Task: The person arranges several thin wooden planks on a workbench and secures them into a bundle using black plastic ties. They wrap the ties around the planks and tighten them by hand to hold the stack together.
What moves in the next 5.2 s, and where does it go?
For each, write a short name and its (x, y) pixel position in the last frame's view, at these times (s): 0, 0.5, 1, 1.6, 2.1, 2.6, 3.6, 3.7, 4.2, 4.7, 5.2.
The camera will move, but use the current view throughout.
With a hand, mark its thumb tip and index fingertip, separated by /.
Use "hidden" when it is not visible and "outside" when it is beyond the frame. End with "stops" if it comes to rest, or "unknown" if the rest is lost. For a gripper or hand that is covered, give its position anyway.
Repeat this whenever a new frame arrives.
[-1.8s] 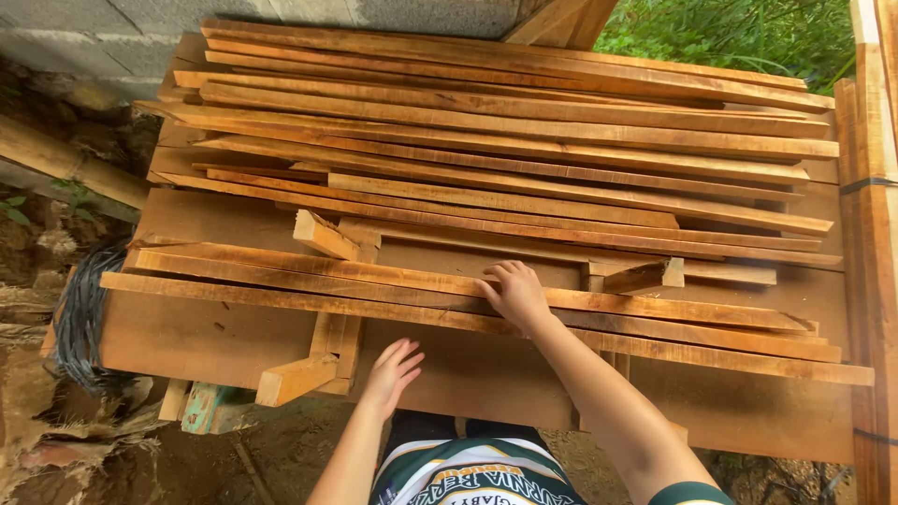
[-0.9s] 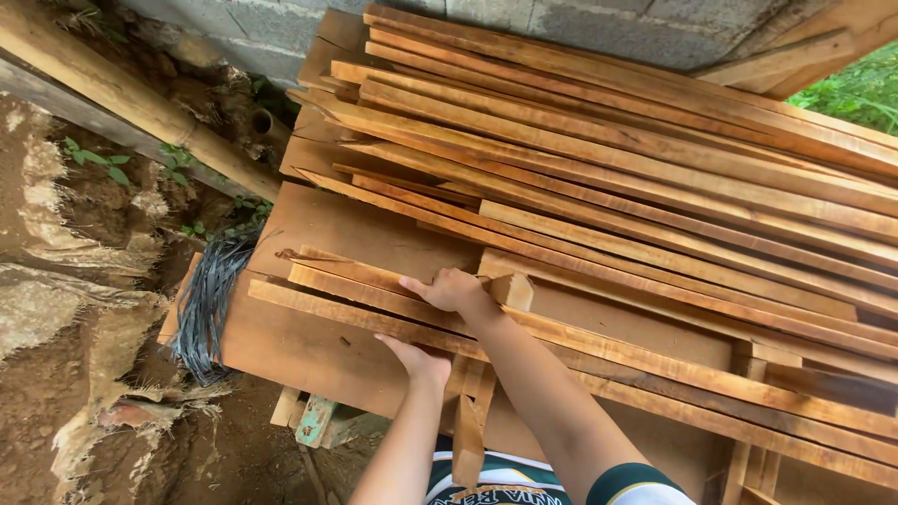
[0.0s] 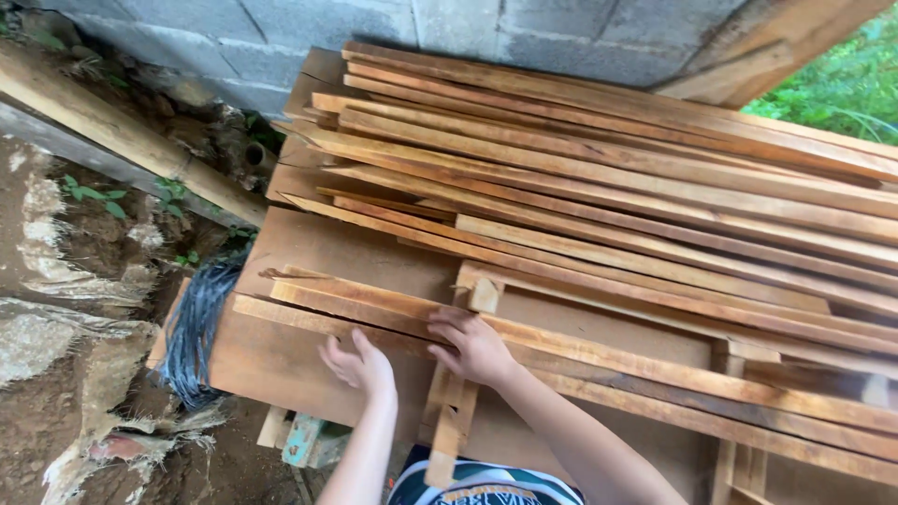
long square-ended wooden plank: (561, 383) (561, 383) (561, 383) (598, 395) (627, 408) (629, 409) (593, 392) stops
dark-stained wooden plank: (568, 368) (568, 368) (568, 368) (604, 379) (632, 393) (629, 389) (593, 374) stops
wooden plank with tapered ends: (575, 348) (575, 348) (575, 348) (597, 354) (601, 358) (614, 364) (599, 355) stops
left hand: (357, 330)/(333, 335) (620, 403)/(546, 341) (609, 420)/(644, 361) (614, 419)/(642, 359) (704, 398)/(659, 363) (732, 420)/(692, 382) (641, 412)/(671, 364) (643, 414)/(673, 366) (783, 459)/(733, 387) (762, 446)/(711, 375) (760, 445)/(727, 369)
right hand: (431, 348)/(428, 328) (635, 451)/(676, 390) (653, 428)/(665, 370) (650, 435)/(667, 371) (722, 456)/(705, 451) (738, 414)/(710, 400) (667, 393)/(671, 369) (655, 390)/(654, 366) outside outside outside

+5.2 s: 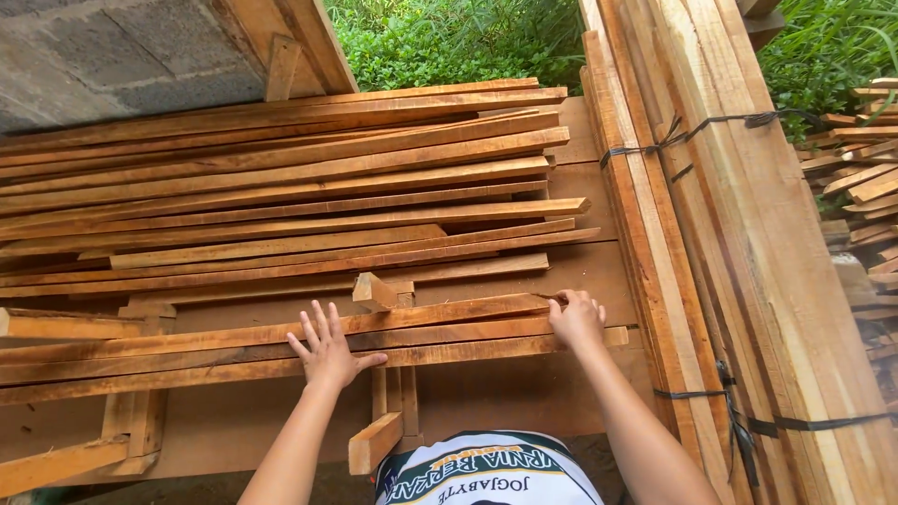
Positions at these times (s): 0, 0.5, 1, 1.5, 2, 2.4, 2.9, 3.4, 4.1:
long square-ended wooden plank: (260, 370) (260, 370) (269, 369) (292, 372) (275, 374) (263, 376) (263, 376) (264, 371) (285, 351)
left hand: (385, 355)/(333, 305) (390, 365)/(344, 310) (378, 375)/(354, 310) (375, 378)/(354, 313) (372, 379)/(356, 314) (366, 379)/(357, 315) (365, 379)/(352, 314) (333, 388)/(333, 320) (337, 391)/(325, 318)
right hand: (551, 303)/(559, 296) (539, 297)/(545, 282) (555, 317)/(567, 320) (608, 330)/(628, 323) (564, 336)/(573, 326) (602, 325)/(605, 318) (576, 322)/(589, 318) (555, 333)/(556, 321) (572, 300)/(586, 298)

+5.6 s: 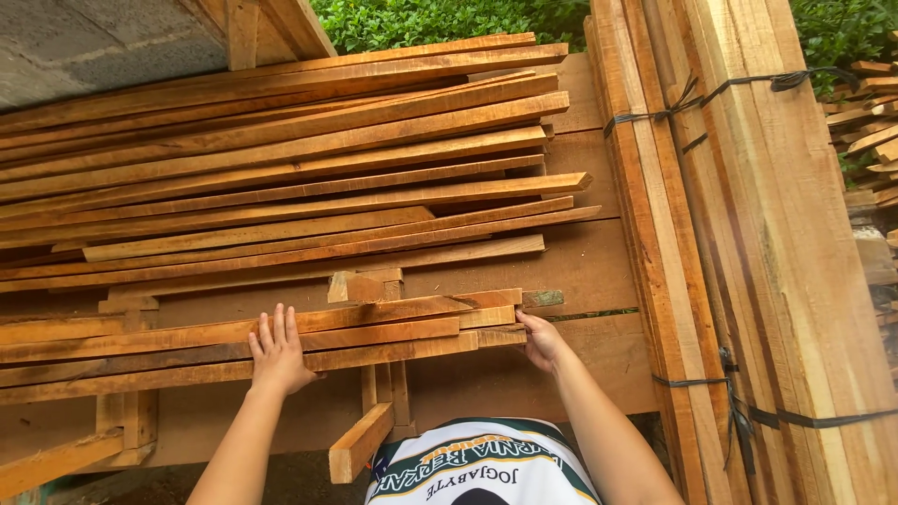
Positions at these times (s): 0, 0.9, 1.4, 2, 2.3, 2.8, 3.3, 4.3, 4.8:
left hand: (311, 377)/(289, 310) (367, 355)/(352, 321) (453, 363)/(461, 286) (503, 354)/(518, 298) (495, 348)/(514, 303) (497, 349)/(511, 299) (506, 347)/(515, 296) stops
right hand: (518, 311)/(511, 313) (525, 302)/(520, 310) (529, 302)/(520, 311) (578, 300)/(569, 302) (574, 273)/(546, 286) (557, 265)/(545, 286) (573, 289)/(565, 289) (563, 302)/(566, 291) (528, 326)/(516, 329)

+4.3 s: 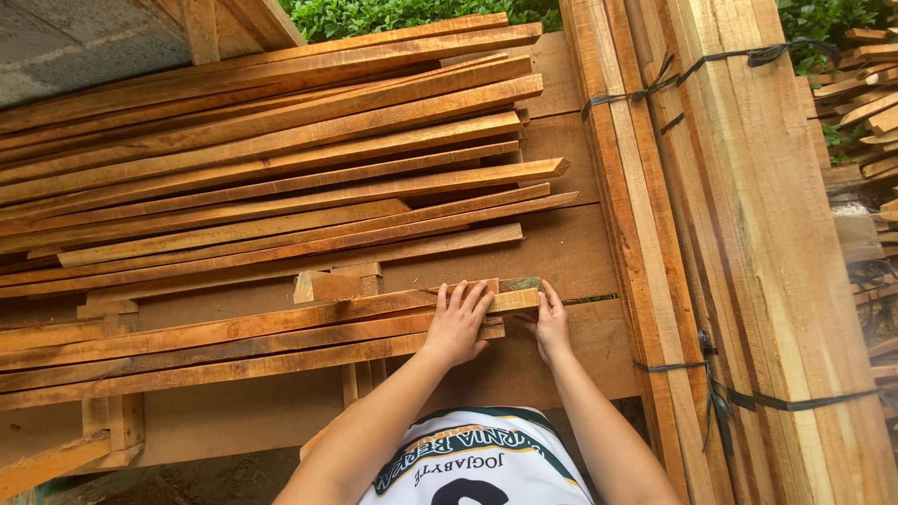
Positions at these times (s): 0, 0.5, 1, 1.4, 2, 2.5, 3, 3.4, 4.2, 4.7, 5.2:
left hand: (483, 345)/(488, 292) (481, 347)/(486, 290) (480, 349)/(486, 290) (478, 348)/(486, 292) (474, 344)/(484, 294) (489, 325)/(468, 276) (485, 302)/(468, 279) (492, 298)/(478, 279) (495, 322)/(475, 270) (488, 332)/(472, 274) (483, 347)/(474, 274)
right hand: (543, 292)/(548, 280) (507, 319)/(497, 322) (544, 313)/(533, 313) (556, 313)/(545, 310) (558, 277)/(538, 280) (494, 283)/(502, 274) (501, 287)/(502, 285) (540, 282)/(539, 278) (547, 262)/(556, 269) (532, 295)/(538, 291) (534, 291)/(536, 287)

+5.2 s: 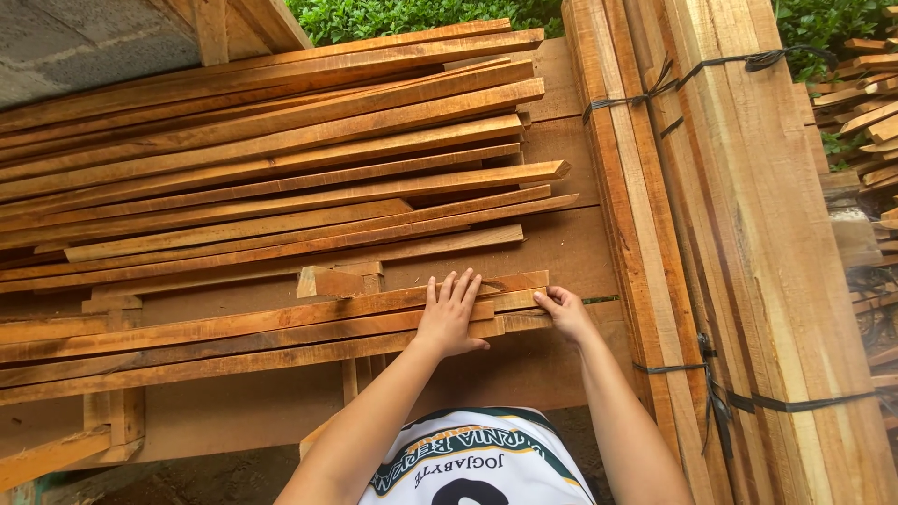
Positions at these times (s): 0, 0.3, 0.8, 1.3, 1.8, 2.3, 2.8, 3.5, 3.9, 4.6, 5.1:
dark-stained wooden plank: (208, 348) (208, 348) (208, 348) (208, 348) (208, 348) (208, 348) (208, 348) (208, 348) (208, 348) (221, 339) (239, 340)
wooden plank with tapered ends: (215, 327) (215, 327) (215, 327) (215, 327) (215, 327) (212, 327) (230, 324) stops
left hand: (485, 348)/(477, 276) (482, 346)/(478, 279) (481, 349)/(478, 278) (482, 347)/(478, 276) (491, 330)/(472, 276) (463, 299)/(461, 286) (501, 287)/(498, 278) (478, 318)/(477, 290) (484, 314)/(482, 299) (530, 309)/(528, 293) (482, 340)/(477, 317)
right hand: (536, 294)/(538, 290) (551, 276)/(552, 282) (566, 280)/(568, 289) (537, 309)/(548, 308) (550, 296)/(556, 300) (543, 261)/(528, 266) (555, 253)/(524, 259) (553, 260)/(534, 260) (547, 266)/(534, 255) (544, 268)/(531, 262) (562, 262)/(540, 257)

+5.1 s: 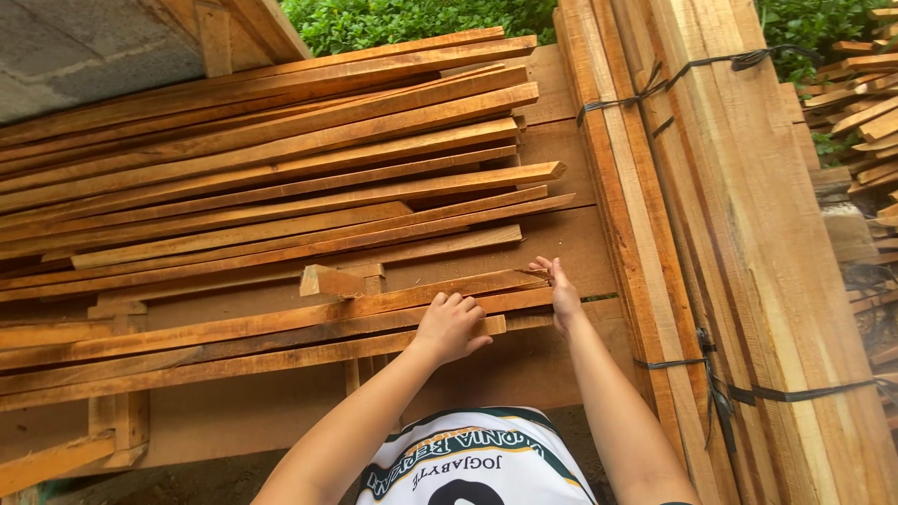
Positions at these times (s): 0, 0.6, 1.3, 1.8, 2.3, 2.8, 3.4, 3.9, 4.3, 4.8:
long square-ended wooden plank: (215, 369) (233, 363) (237, 373) stops
left hand: (484, 338)/(479, 317) (520, 332)/(513, 311) (468, 345)/(462, 274) (471, 350)/(461, 277) (437, 339)/(427, 295) (277, 372)/(281, 351) (177, 395)/(170, 347) (179, 396)/(174, 349) (177, 398)/(170, 351) (167, 396)/(167, 344)
right hand: (559, 260)/(537, 257) (547, 269)/(537, 257) (554, 256)/(538, 250) (549, 257)/(533, 255) (458, 289)/(450, 284) (296, 357)/(304, 335) (217, 401)/(207, 334) (232, 401)/(213, 339) (233, 397)/(210, 342) (214, 401)/(197, 340)

